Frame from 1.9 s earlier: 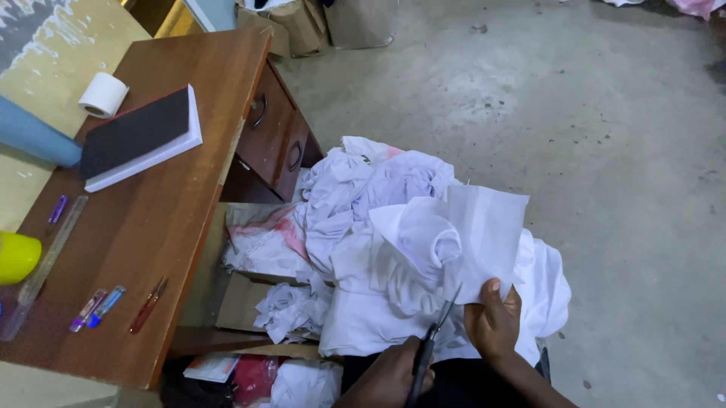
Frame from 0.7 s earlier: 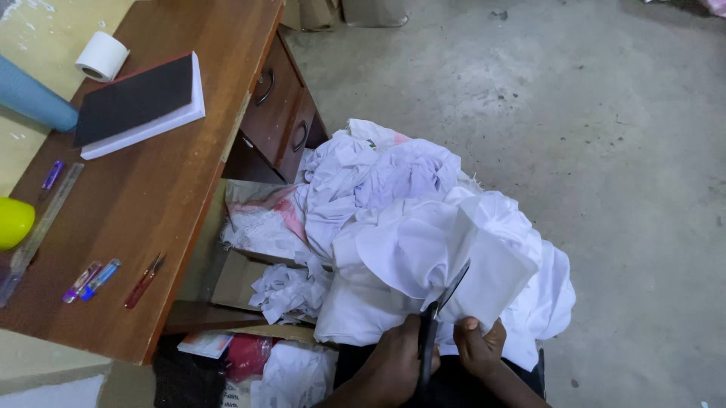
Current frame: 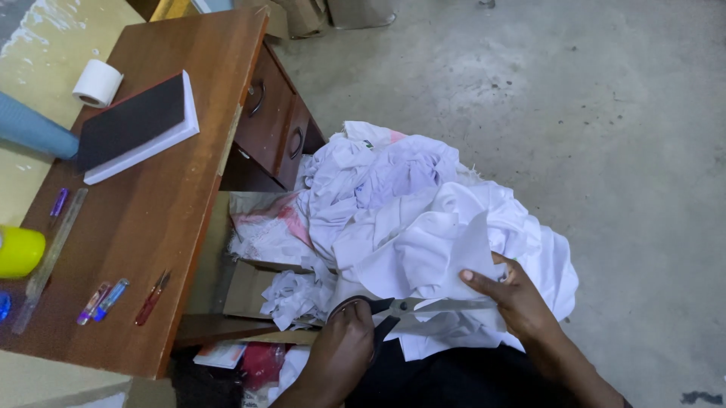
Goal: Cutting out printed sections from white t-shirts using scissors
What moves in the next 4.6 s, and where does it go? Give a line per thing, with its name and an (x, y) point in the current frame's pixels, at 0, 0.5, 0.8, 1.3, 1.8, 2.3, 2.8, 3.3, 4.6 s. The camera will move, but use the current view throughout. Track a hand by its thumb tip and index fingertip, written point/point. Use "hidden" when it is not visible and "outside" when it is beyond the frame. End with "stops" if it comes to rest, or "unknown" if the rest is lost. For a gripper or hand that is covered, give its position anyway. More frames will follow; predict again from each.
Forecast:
black-handled scissors: (402, 307) (403, 315) (405, 314) (406, 313) (399, 314) (406, 316) (415, 320) (402, 326) (404, 330)
white t-shirt: (425, 249) (413, 250) (412, 250) (430, 247) (435, 247) (434, 248) (437, 247) (443, 252) (433, 252)
white backing sheet piece: (472, 261) (469, 254) (463, 260) (460, 290) (463, 291) (484, 275) (477, 287) (477, 333) (463, 294)
left hand: (362, 329)/(362, 320) (367, 355)/(374, 337) (375, 360)/(381, 339) (394, 357)/(397, 343) (357, 325)/(363, 321) (371, 355)/(380, 330) (378, 359)/(379, 345) (357, 336)/(363, 329) (364, 385)/(369, 360)
right hand: (463, 271)/(460, 264) (466, 288)/(458, 269) (449, 296)/(446, 280) (431, 315)/(430, 310) (480, 271)/(452, 273) (482, 294)/(478, 301) (474, 309)/(463, 308) (510, 262)/(457, 290) (448, 316)/(448, 310)

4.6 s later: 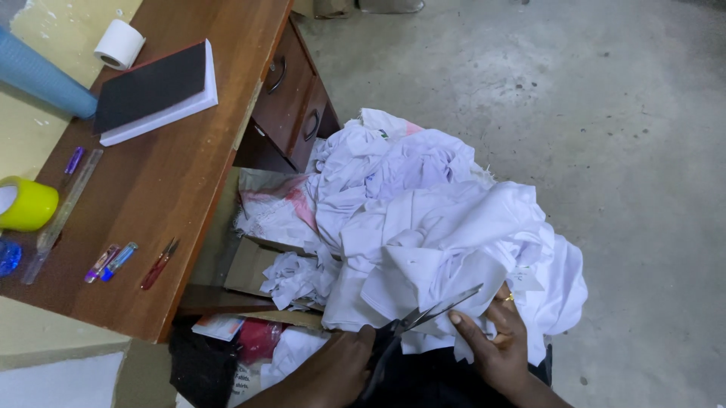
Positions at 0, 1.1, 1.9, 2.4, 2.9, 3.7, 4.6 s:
black-handled scissors: (408, 323) (397, 217) (381, 269) (371, 301) (294, 236) (380, 267) (430, 307)
white t-shirt: (448, 249) (467, 239) hidden hidden hidden hidden hidden
white backing sheet piece: (476, 295) (459, 297) (428, 293) (420, 331) (282, 270) (292, 276) (292, 276)
white t-shirt with blue logo and tag: hidden (473, 254) (473, 254) (473, 254) (440, 260) (445, 260) (458, 259)
left hand: (363, 373)/(370, 349) (426, 257)/(391, 220) unknown
right hand: (457, 315)/(456, 309) (469, 311)/(468, 300) (428, 275)/(430, 276) (419, 292)/(426, 302) (462, 225)/(471, 203) (469, 254)/(461, 251) (487, 260)/(483, 254)

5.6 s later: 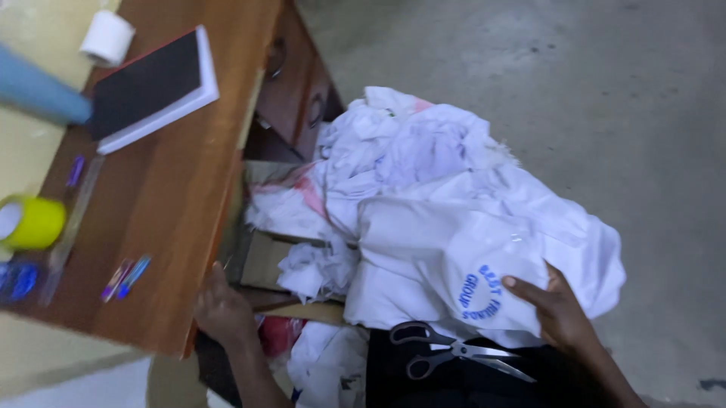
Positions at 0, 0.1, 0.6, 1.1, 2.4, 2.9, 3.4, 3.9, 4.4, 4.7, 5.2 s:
red thread snips: (252, 277) (260, 277) (481, 300) (481, 298) (484, 295) (492, 291) (496, 286) (497, 283) (500, 278) (501, 276) (368, 239)
white t-shirt with blue logo and tag: (471, 263) (474, 268) (492, 263) (487, 256) (492, 256) (490, 257) (492, 258) (493, 257) (491, 257) (490, 256) (477, 264)
left hand: (223, 277)/(213, 266) (272, 280)/(266, 273) (486, 301)/(484, 284) (493, 302)/(487, 280) (493, 307)/(488, 287) (496, 304)/(489, 285) (488, 299)/(484, 286) (487, 293)/(484, 281) (486, 291)/(484, 277) (485, 289)/(484, 275) (370, 250)/(358, 235)
right hand: (504, 283)/(501, 258) (504, 280)/(500, 256) (516, 280)/(512, 267) (517, 279)/(512, 264) (517, 284)/(515, 280) (513, 286)/(511, 281) (514, 287)/(507, 270) (505, 293)/(507, 283) (502, 293)/(518, 297) (502, 293)/(516, 297) (513, 293)/(510, 266)

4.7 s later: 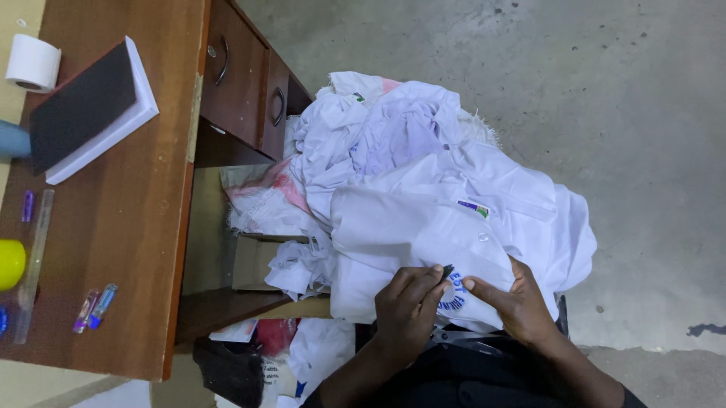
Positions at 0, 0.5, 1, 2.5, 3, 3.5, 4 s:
red thread snips: (442, 277) (303, 253) (132, 308) (114, 333) stops
white t-shirt with blue logo and tag: (448, 245) (439, 253) (439, 258) (460, 255) (419, 242) (437, 235) (461, 237)
white backing sheet piece: hidden hidden hidden (434, 273) (492, 216) (479, 236) (431, 212)
left hand: (444, 280)/(441, 267) (328, 252)/(313, 238) (143, 294)/(129, 295) (421, 255)/(423, 243) (446, 303)/(454, 298) (435, 261)/(425, 228) (429, 271)/(424, 245)
right hand: (464, 281)/(479, 283) (475, 279)/(474, 249) (491, 260)/(483, 235) (480, 264)/(441, 258) (538, 210)/(536, 212) (509, 232)/(503, 222) (417, 292)/(423, 250)

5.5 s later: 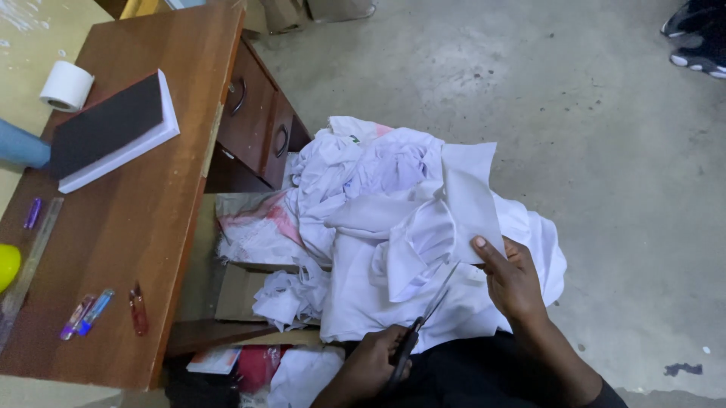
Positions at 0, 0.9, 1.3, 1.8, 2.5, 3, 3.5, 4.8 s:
black-handled scissors: (416, 325) (429, 296) (425, 297) (418, 290) (412, 306) (409, 308) (397, 308) (361, 323)
white backing sheet piece: (472, 204) (473, 213) (479, 219) (467, 236) (512, 258) (486, 277) (471, 301) (412, 296)
left hand: (408, 367)/(416, 340) (428, 334)/(427, 306) (432, 342)/(425, 316) (423, 333)/(420, 321) (391, 348)/(389, 311) (391, 352)/(390, 320) (378, 356)/(380, 333) (359, 369)/(354, 361)
right hand: (477, 241)/(469, 258) (474, 264)/(464, 269) (465, 276)/(461, 283) (458, 279)/(455, 284) (499, 265)/(497, 250) (473, 289)/(477, 262) (451, 312)/(451, 294) (410, 303)/(403, 301)

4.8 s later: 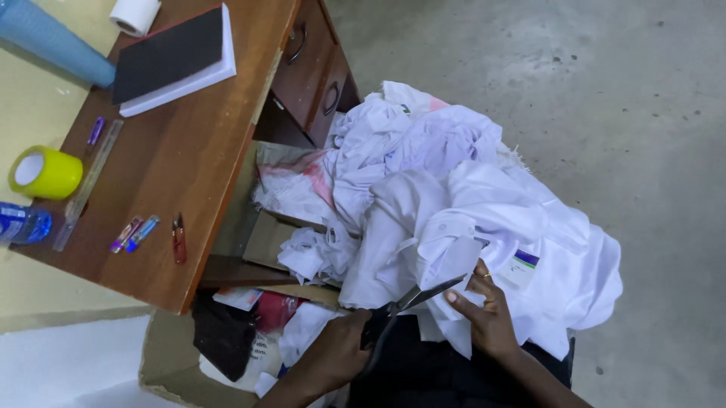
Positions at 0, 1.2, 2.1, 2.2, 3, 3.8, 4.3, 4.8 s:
black-handled scissors: (399, 306) (416, 296) (181, 346) (205, 326) (318, 232) (391, 233) (457, 255) (386, 207)
white t-shirt with blue logo and tag: (465, 232) (466, 229) (346, 284) (316, 318) hidden hidden hidden hidden
white backing sheet piece: (456, 289) (438, 304) (543, 284) (512, 282) (348, 249) (314, 258) stops
left hand: (378, 342)/(374, 333) (397, 329)/(391, 327) (269, 337)/(260, 301) (233, 381)/(229, 345) (342, 244)/(329, 239) (401, 254)/(405, 250) (463, 293)/(472, 269) (412, 242)/(401, 227)
right hand: (446, 292)/(438, 288) (420, 318)/(436, 287) (549, 255)/(537, 266) (512, 253)/(516, 259) (477, 263)/(480, 225) (468, 261)/(475, 277) (495, 279)/(484, 283) (465, 300)/(470, 304)

